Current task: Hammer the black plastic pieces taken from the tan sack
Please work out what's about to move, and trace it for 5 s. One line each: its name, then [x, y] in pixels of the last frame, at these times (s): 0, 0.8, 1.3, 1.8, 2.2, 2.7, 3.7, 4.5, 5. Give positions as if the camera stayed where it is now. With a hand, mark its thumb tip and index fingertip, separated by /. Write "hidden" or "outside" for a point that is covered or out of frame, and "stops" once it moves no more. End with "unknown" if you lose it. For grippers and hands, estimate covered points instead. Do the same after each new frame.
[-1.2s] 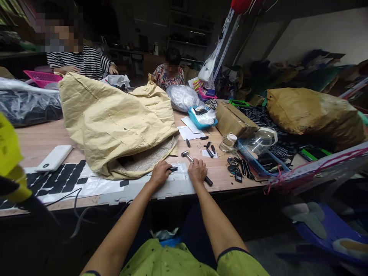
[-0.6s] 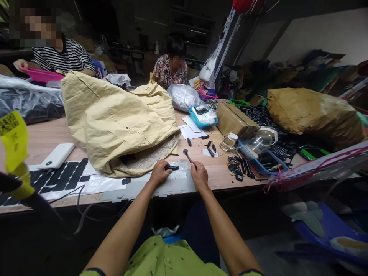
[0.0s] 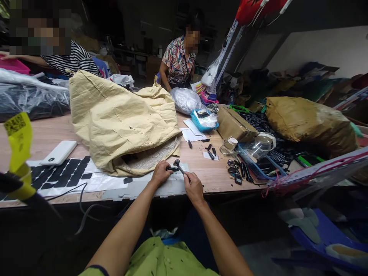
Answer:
small metal hammer with black handle: [187, 176] [199, 167] [199, 168] [199, 168] [198, 168] [197, 167] [197, 167] [185, 177] [197, 168]
right hand: [185, 176]/[180, 173] [196, 164]/[195, 162] [196, 164]/[196, 162] [196, 164]/[196, 162] [195, 164]/[195, 163] [194, 164]/[194, 163] [194, 163]/[193, 162] [185, 177]/[180, 174] [195, 166]/[192, 164]

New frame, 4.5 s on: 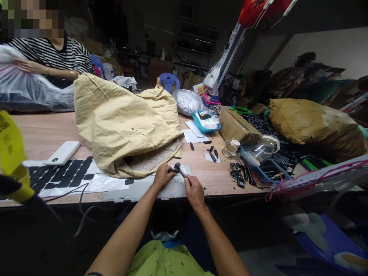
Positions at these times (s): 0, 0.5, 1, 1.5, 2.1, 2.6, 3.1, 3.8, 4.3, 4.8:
small metal hammer with black handle: [187, 179] [199, 170] stops
black plastic piece: [173, 171] [175, 172] [183, 208] hidden hidden hidden hidden hidden hidden hidden
black plastic piece: hidden hidden hidden hidden hidden hidden hidden [149, 164] [171, 169] [171, 171]
left hand: [174, 173]/[175, 172] [173, 174]/[174, 173] [178, 207]/[180, 202] [173, 231]/[175, 223] [133, 148]/[131, 150] unknown
right hand: [186, 178]/[182, 176] [196, 168]/[194, 166] [197, 167]/[196, 165] [197, 167]/[197, 165] [197, 167]/[197, 165] [198, 168]/[197, 166] [197, 167]/[197, 165] [195, 166]/[195, 165] stops

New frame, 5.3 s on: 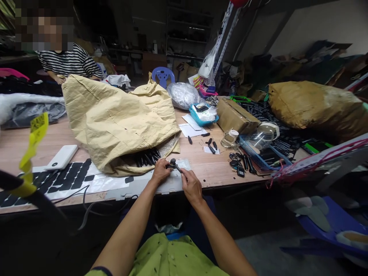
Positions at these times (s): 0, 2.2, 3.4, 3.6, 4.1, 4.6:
small metal hammer with black handle: [183, 174] [201, 164] [198, 162] [198, 163] [199, 164] [185, 172]
black plastic piece: hidden hidden [161, 162] [172, 168] stops
left hand: [170, 168]/[172, 168] [181, 222]/[179, 222] [159, 165]/[160, 161] [170, 170]/[173, 167] [169, 169]/[169, 167] [171, 168]/[172, 166]
right hand: [183, 175]/[179, 169] [197, 160]/[197, 159] [195, 159]/[194, 158] [195, 159]/[194, 158] [196, 160]/[194, 158] [184, 174]/[179, 167]

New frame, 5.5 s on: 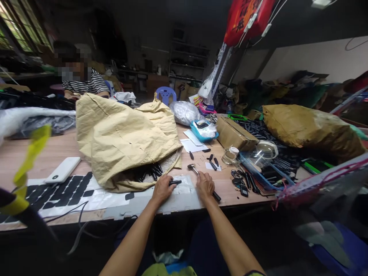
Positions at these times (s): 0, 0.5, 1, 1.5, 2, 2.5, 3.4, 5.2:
small metal hammer with black handle: [202, 181] [201, 180] [204, 181] [202, 180] [202, 180] [201, 180] [186, 191] [204, 180]
black plastic piece: [175, 182] [190, 236] hidden hidden hidden hidden hidden hidden
black plastic piece: hidden hidden hidden hidden [141, 180] [172, 180] [171, 181] hidden
left hand: [173, 184]/[173, 182] [183, 235]/[187, 229] unknown
right hand: [199, 177]/[196, 173] [198, 176]/[197, 173] [199, 176]/[198, 175] [199, 176]/[198, 175] [198, 176]/[198, 175] [198, 175]/[197, 174] [185, 190]/[180, 186] [200, 176]/[200, 174]

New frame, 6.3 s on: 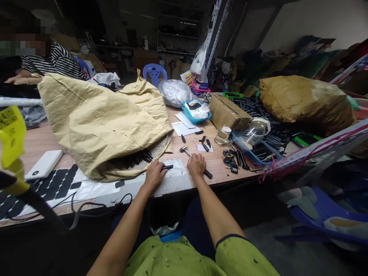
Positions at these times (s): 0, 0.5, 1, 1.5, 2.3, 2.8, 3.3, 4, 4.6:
small metal hammer with black handle: [194, 161] [190, 165] [180, 174] [191, 162] [193, 159] [194, 161] [194, 162] [193, 161] [187, 163]
black plastic piece: [167, 167] [168, 165] [166, 166] [168, 166] [178, 212] hidden hidden hidden hidden
left hand: [164, 170]/[164, 168] [166, 169]/[167, 166] [167, 167]/[168, 166] [166, 169]/[167, 166] [175, 215]/[177, 213] [171, 216]/[173, 209] [145, 160]/[151, 157] [160, 167]/[164, 164] [166, 168]/[167, 165]
right hand: [191, 158]/[191, 157] [188, 164]/[184, 161] [179, 173]/[174, 168] [190, 162]/[186, 157] [190, 157]/[189, 156] [190, 157]/[190, 156] [190, 158]/[190, 156] [189, 157]/[189, 156] [186, 162]/[182, 160]

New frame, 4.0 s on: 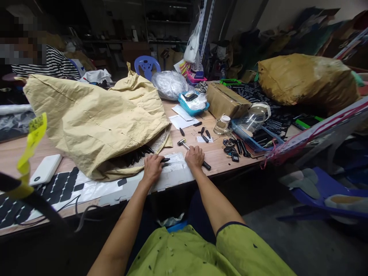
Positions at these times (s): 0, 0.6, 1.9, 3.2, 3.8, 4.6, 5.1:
small metal hammer with black handle: [193, 154] [187, 157] [192, 156] [194, 163] [192, 160] [189, 161] [194, 160]
black plastic piece: [165, 159] [166, 161] [168, 161] [167, 169] [165, 163] [163, 165] [169, 164]
left hand: [160, 163]/[164, 160] [167, 163]/[167, 161] [167, 164]/[168, 163] [166, 171]/[167, 170] [165, 165]/[166, 164] [163, 166]/[162, 167] [168, 165]/[168, 165]
right hand: [188, 151]/[188, 150] [186, 156]/[182, 154] [191, 155]/[189, 153] [192, 160]/[188, 157] [189, 157]/[187, 154] [186, 157]/[184, 155] [190, 157]/[189, 154]

